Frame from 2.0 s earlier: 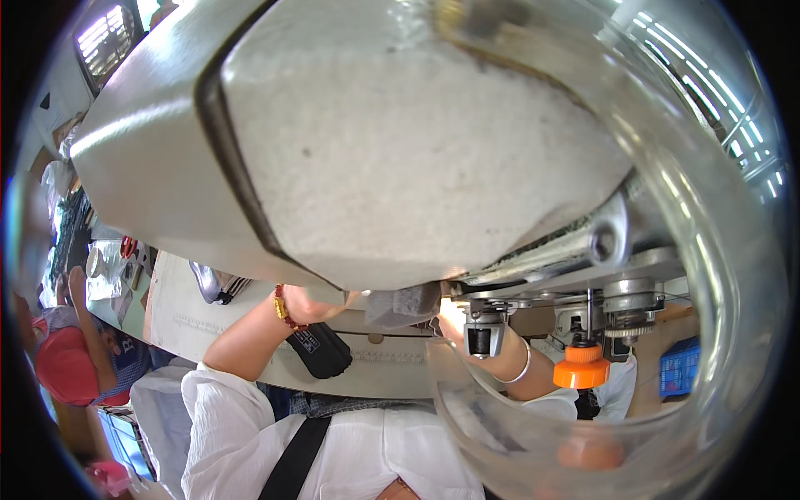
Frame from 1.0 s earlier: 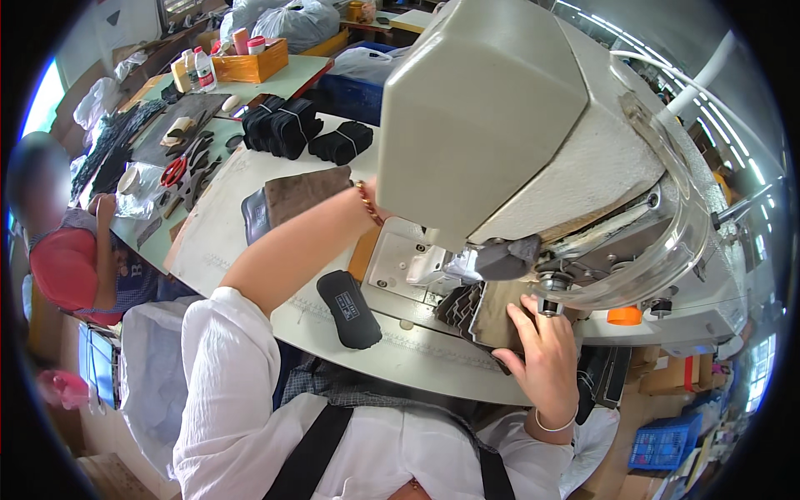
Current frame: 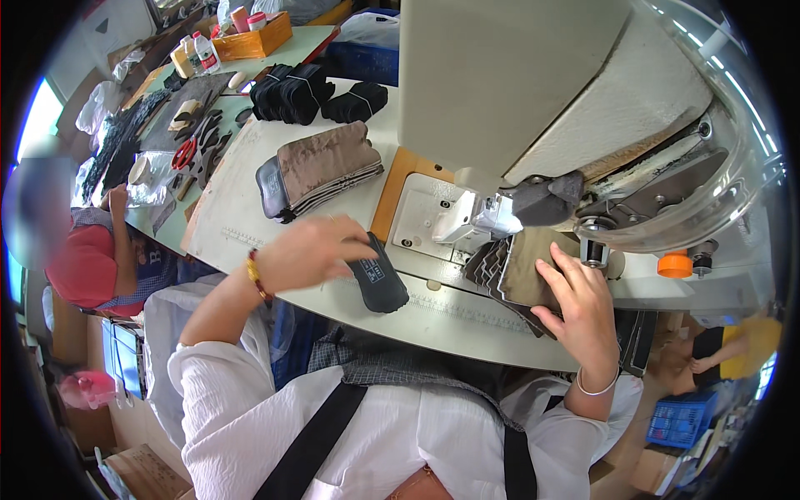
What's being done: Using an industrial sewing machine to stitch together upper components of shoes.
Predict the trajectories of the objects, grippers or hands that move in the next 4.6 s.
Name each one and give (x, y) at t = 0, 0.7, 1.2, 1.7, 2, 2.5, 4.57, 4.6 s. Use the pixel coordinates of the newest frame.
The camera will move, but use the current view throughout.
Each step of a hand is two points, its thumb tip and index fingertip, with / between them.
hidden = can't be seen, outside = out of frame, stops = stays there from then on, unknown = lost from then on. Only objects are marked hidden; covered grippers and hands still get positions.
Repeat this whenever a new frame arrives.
black shoe piece with white label: (378, 275) (381, 281) (380, 276) (382, 279) (382, 243) (469, 280) (456, 260) (456, 261)
brown fabric shoe panel: (530, 265) (536, 257) (534, 261) (536, 263) (497, 286) hidden (483, 281) (481, 283)
left hand: (343, 268)/(362, 249) (352, 277)/(368, 270) (353, 274)/(354, 271) (354, 281)/(369, 270) (358, 229)/(382, 217) (443, 255)/(461, 244) (450, 241)/(473, 228) (451, 238)/(474, 225)
right hand: (537, 313)/(542, 265) (559, 292)/(549, 267) (554, 304)/(547, 265) (558, 286)/(544, 251) (515, 306)/(511, 261) (488, 286)/(493, 280) (498, 297)/(482, 253) (497, 302)/(481, 256)

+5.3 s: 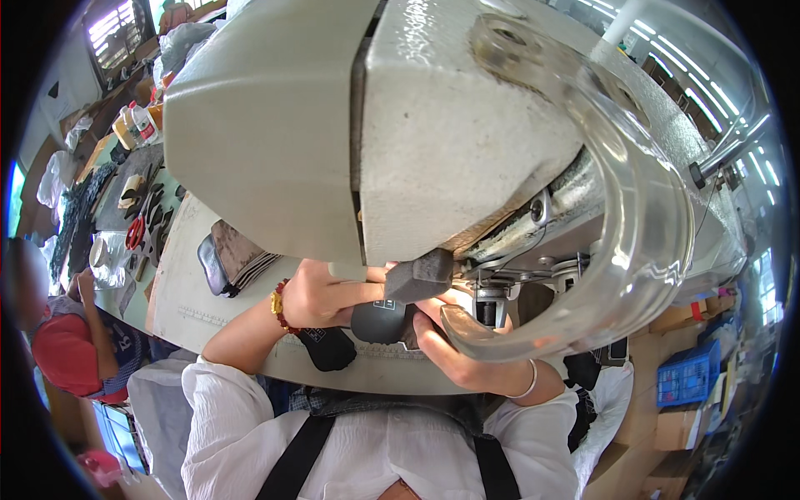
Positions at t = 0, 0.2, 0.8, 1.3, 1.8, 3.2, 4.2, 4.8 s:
brown fabric shoe panel: (411, 327) (414, 331) (430, 310) (425, 315) (428, 313) hidden hidden hidden
left hand: (378, 302)/(392, 290) (369, 303)/(388, 295) (379, 302)/(393, 294) (378, 308)/(387, 301) (364, 297)/(371, 296) (374, 288)/(391, 283) (370, 279)/(377, 271) (371, 252)/(381, 240)
right hand: (431, 333)/(426, 322) (433, 332)/(424, 321) (427, 342)/(409, 334) (426, 343)/(406, 337) (432, 335)/(410, 318) (415, 300)/(423, 284) (444, 337)/(434, 295) (435, 321)/(434, 299)

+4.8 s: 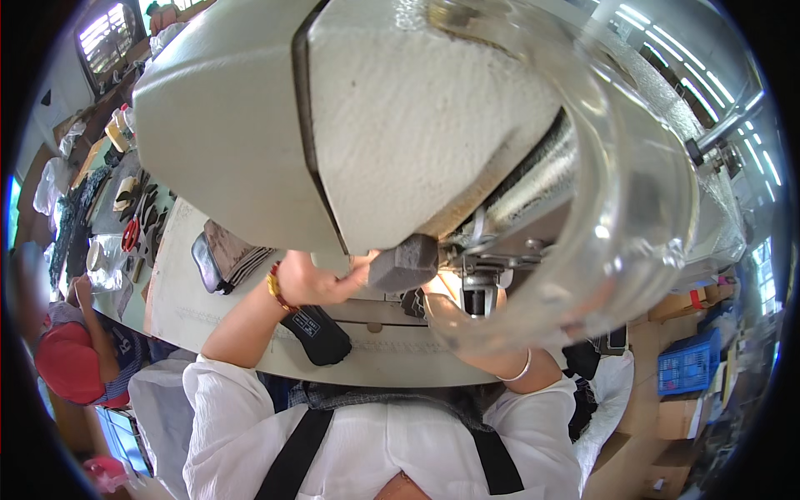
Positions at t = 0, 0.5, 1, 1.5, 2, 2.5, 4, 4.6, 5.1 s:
brown fabric shoe panel: hidden hidden (239, 228) (224, 251) stops
black shoe piece with white label: (318, 334) (318, 334) (318, 334) (318, 334) (310, 337) (316, 337) (383, 321) (378, 320) (374, 319)
brown fabric shoe panel: hidden (452, 300) (452, 300) (452, 300) (454, 292) (454, 296) (413, 332) (412, 326) (410, 325)
left hand: (364, 244)/(374, 231) (363, 159)/(374, 148) (198, 227)/(201, 208) (253, 282)/(255, 267) (301, 332)/(301, 327) (301, 334)/(305, 326) (363, 298)/(373, 293) (364, 297)/(377, 283) (373, 292)/(378, 281)
right hand: (429, 312)/(428, 290) (483, 339)/(479, 292) (482, 329)/(480, 286) (486, 318)/(482, 286) (491, 315)/(482, 288) (487, 315)/(472, 277) (418, 327)/(434, 328) (463, 271)/(431, 267) (442, 308)/(413, 282)

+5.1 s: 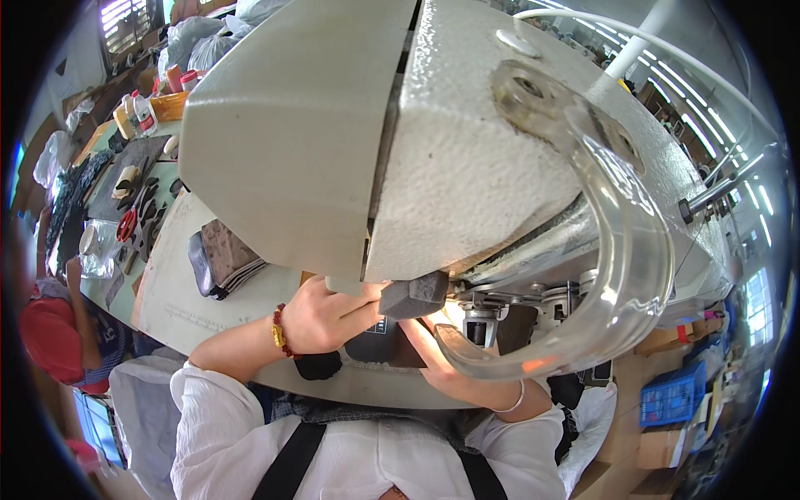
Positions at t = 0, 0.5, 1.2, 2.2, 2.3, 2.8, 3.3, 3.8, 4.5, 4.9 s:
brown fabric shoe panel: (408, 349) (400, 342) (406, 333) (415, 332) (414, 333) hidden hidden hidden hidden hidden
left hand: (369, 313)/(376, 303) (362, 304)/(377, 289) (359, 316)/(378, 307) (360, 327)/(376, 318) (360, 327)/(374, 320) (358, 305)/(369, 292) (356, 297)/(361, 283) (358, 297)/(372, 295) (351, 294)/(358, 293) (344, 286)/(350, 283)
right hand: (434, 333)/(409, 307) (450, 307)/(417, 300) (421, 348)/(411, 341) (418, 359)/(397, 349) (414, 358)/(394, 347) (392, 342)/(378, 322) (435, 308)/(425, 317) (410, 336)/(417, 342) (408, 341)/(412, 330) (418, 336)/(420, 323)

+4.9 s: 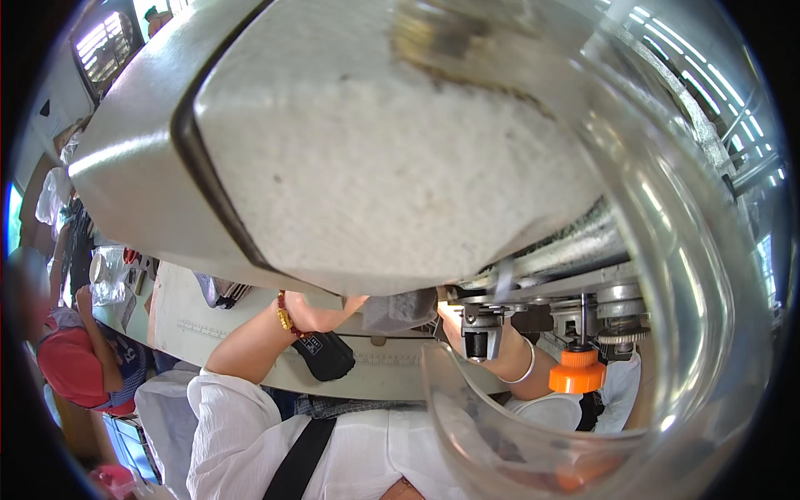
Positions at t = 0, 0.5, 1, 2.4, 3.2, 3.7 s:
black shoe piece with white label: (324, 354) (324, 354) (324, 354) (309, 362) (312, 361) (384, 368)
brown fabric shoe panel: hidden hidden (466, 303) (485, 280) (476, 318) (426, 331)
left hand: (351, 279)/(356, 276) (362, 272)/(367, 268) (389, 179)/(390, 160) (307, 348)/(323, 329) (305, 342)/(310, 334) (351, 329)/(379, 310)
right hand: (430, 327)/(430, 314) (437, 322)/(432, 304) (477, 355)/(474, 311) (509, 317)/(492, 290) (494, 341)/(482, 310) (439, 338)/(420, 318)

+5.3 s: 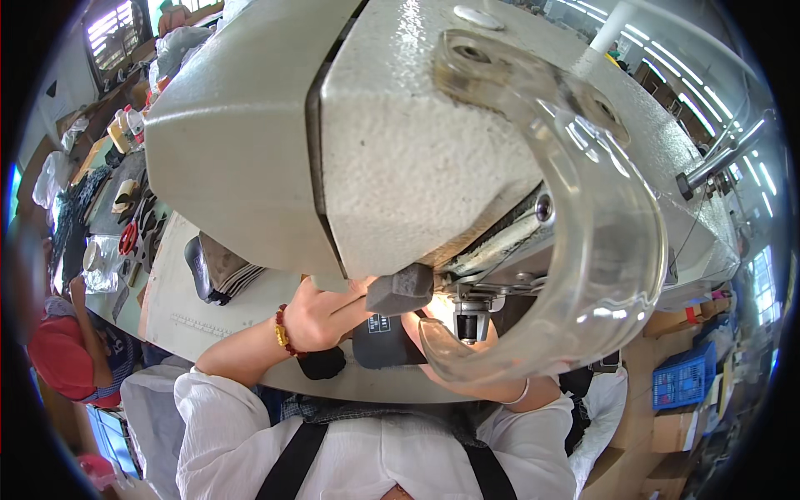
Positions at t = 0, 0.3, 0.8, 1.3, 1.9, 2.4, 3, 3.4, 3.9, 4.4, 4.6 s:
black shoe piece with white label: (380, 339) (377, 334) (372, 329) (357, 321) (370, 339) (373, 332) (373, 336) (377, 345) (371, 333) hidden hidden
brown fabric shoe panel: (414, 347) (412, 345) (408, 340) (406, 336) (413, 320) (423, 321) (418, 322) (421, 318) hidden hidden hidden
left hand: (360, 307)/(367, 297) (361, 303)/(373, 294) (363, 304)/(377, 292) (365, 305)/(376, 288) (365, 313)/(379, 308) (368, 309)/(378, 302) (368, 318)/(379, 310) (365, 328)/(382, 316) (358, 304)/(370, 301) (350, 285)/(361, 285) (354, 291)/(365, 293)
right hand: (446, 310)/(413, 294) (430, 341)/(397, 303) (429, 348)/(398, 308) (414, 354)/(401, 310) (419, 345)/(405, 339) (410, 354)/(400, 344) (414, 354)/(398, 345) (406, 358)/(391, 351) (417, 328)/(396, 319) (427, 309)/(397, 298) (425, 303)/(395, 293)

